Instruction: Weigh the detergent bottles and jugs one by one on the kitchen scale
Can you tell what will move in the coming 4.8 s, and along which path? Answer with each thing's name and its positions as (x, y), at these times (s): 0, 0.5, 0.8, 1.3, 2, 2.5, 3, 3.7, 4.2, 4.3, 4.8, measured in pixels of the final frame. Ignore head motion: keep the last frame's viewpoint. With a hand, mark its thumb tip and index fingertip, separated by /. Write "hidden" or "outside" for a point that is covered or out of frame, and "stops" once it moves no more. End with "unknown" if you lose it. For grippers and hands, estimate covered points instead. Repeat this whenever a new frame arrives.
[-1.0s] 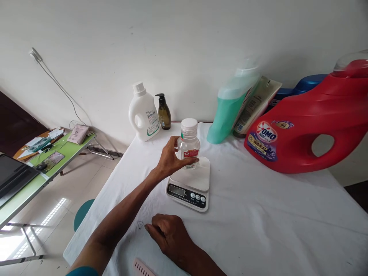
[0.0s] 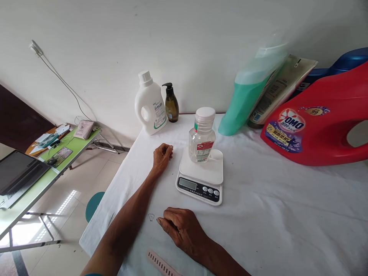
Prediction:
small clear bottle with white cap: (202, 137) (202, 137) (200, 137) (239, 121) (270, 116) stops
white detergent jug: (151, 105) (151, 105) (151, 105) (151, 105) (151, 105) (151, 105) (147, 114) (171, 118) (205, 121) (208, 122) (203, 125)
left hand: (172, 146)/(172, 152) (172, 143)/(171, 144) (209, 153)/(192, 127) (257, 135)/(237, 122) (281, 133)/(253, 117) (147, 107)/(134, 107) (144, 107)/(141, 117) (151, 113)/(142, 134) (192, 120)/(171, 138) (193, 121)/(173, 139) (187, 129)/(179, 138)

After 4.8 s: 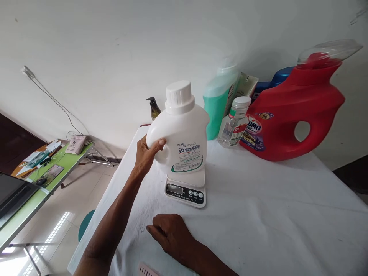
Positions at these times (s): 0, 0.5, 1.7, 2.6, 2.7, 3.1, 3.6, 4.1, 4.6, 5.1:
white detergent jug: (180, 134) (180, 133) (180, 133) (250, 119) (261, 122) (271, 132) (273, 129) stops
dark olive pump bottle: (155, 110) (155, 110) (155, 110) (155, 110) (155, 110) (155, 110) (155, 110) (158, 115) (151, 120) (184, 145)
left hand: (163, 139)/(159, 147) (148, 148)/(151, 159) (137, 135)/(153, 141) (205, 100)/(209, 123) (215, 101)/(215, 126) (227, 108)/(224, 130) (172, 104)/(160, 103) (166, 113)/(155, 108) (158, 114)/(150, 115) (198, 147)/(189, 138)
right hand: (149, 227)/(163, 236) (149, 226)/(164, 235) (148, 227)/(163, 236) (148, 230)/(162, 236) (149, 231)/(160, 235) (149, 232)/(155, 237) (150, 228)/(163, 235) stops

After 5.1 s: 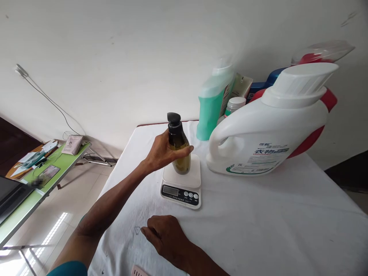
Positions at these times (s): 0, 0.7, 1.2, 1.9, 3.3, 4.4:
dark olive pump bottle: (179, 146) (179, 147) (182, 149) (182, 149) (175, 124) (191, 107)
left hand: (192, 148)/(183, 139) (194, 158)/(184, 139) (156, 150)/(157, 152) (158, 152)/(158, 153) (188, 138)/(175, 126) (197, 123)/(188, 109)

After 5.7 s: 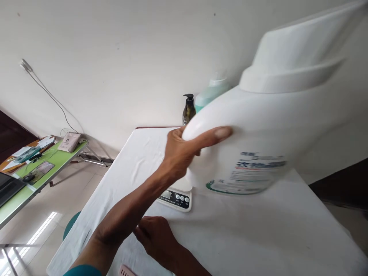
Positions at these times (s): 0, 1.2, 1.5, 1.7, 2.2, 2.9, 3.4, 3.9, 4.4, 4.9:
white detergent jug: (262, 126) (175, 139) (173, 139) (172, 138) (174, 137) (174, 137) (174, 137) (174, 137) (177, 135) (161, 128)
left hand: (227, 128)/(204, 141) (156, 139)/(147, 152) (154, 141)/(151, 151) (153, 144)/(154, 142) (144, 154)/(141, 166) (148, 158)/(145, 164) (149, 155)/(145, 163) (127, 143)/(140, 149) (144, 137)/(150, 148) (127, 121)/(137, 133)

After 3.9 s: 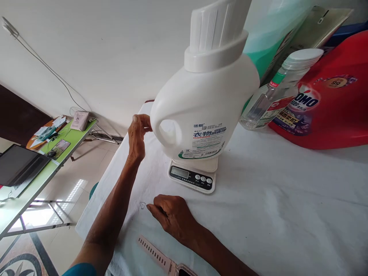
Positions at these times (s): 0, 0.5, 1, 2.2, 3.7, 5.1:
small clear bottle with white cap: (274, 93) (274, 93) (274, 93) (274, 93) (271, 95) (195, 128)
white detergent jug: (204, 100) (206, 99) (180, 92) (143, 85) stops
left hand: (134, 115)/(151, 124) (157, 104)/(165, 121) (132, 83)/(146, 102) (118, 76)/(126, 91) (290, 107)/(267, 88) (207, 142)/(193, 125)
right hand: (149, 204)/(164, 216) (149, 205)/(164, 216) (150, 205)/(165, 217) (152, 205)/(164, 214) (151, 209)/(164, 215) (151, 195)/(167, 207)

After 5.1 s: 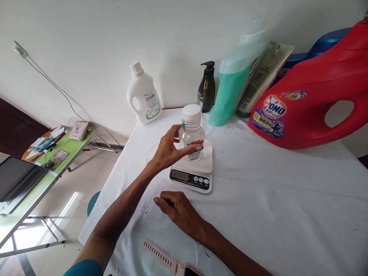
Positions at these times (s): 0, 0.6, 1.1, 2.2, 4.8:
left hand: (203, 146)/(190, 131) (164, 136)/(171, 140) (169, 138)/(175, 143) (165, 135)/(173, 140) (238, 77)/(223, 93)
right hand: (155, 197)/(171, 208) (204, 199)/(214, 215) (210, 191)/(212, 195) (211, 190)/(213, 195) (213, 190)/(214, 201)

